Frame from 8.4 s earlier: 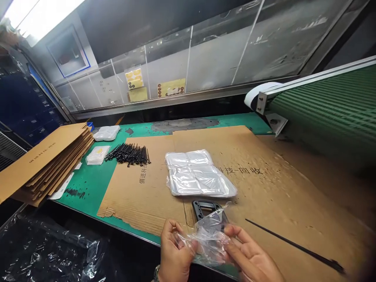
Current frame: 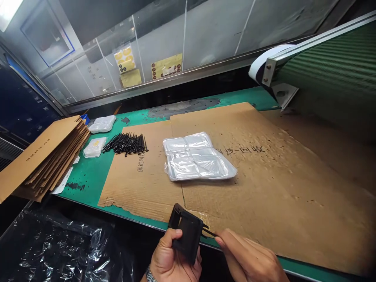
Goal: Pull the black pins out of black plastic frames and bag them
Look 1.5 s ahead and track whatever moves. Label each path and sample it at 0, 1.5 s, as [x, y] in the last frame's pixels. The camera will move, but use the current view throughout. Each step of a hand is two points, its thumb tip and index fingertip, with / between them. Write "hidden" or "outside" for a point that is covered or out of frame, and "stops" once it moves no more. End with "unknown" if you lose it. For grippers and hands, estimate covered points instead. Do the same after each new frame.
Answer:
black plastic frame: [185, 232] [194, 250]
long thin black rod: [213, 234] [218, 244]
left hand: [182, 230]/[188, 233] [196, 249]/[199, 233]
right hand: [220, 234]/[222, 249] [225, 247]/[231, 270]

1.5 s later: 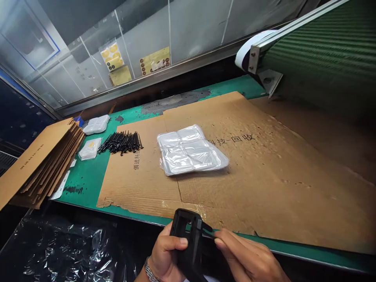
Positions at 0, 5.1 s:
black plastic frame: [188, 243] [200, 193]
long thin black rod: [210, 234] [254, 216]
right hand: [217, 237]/[224, 258] [177, 163]/[178, 165]

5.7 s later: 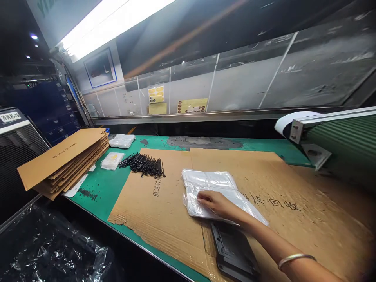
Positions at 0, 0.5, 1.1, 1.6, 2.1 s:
clear plastic bag: [220, 204] [214, 203] [227, 262] [223, 277] [245, 277]
right hand: [194, 199]/[201, 205] [197, 182]/[208, 194] [211, 223]/[204, 232] [226, 256]/outside [222, 272]/outside

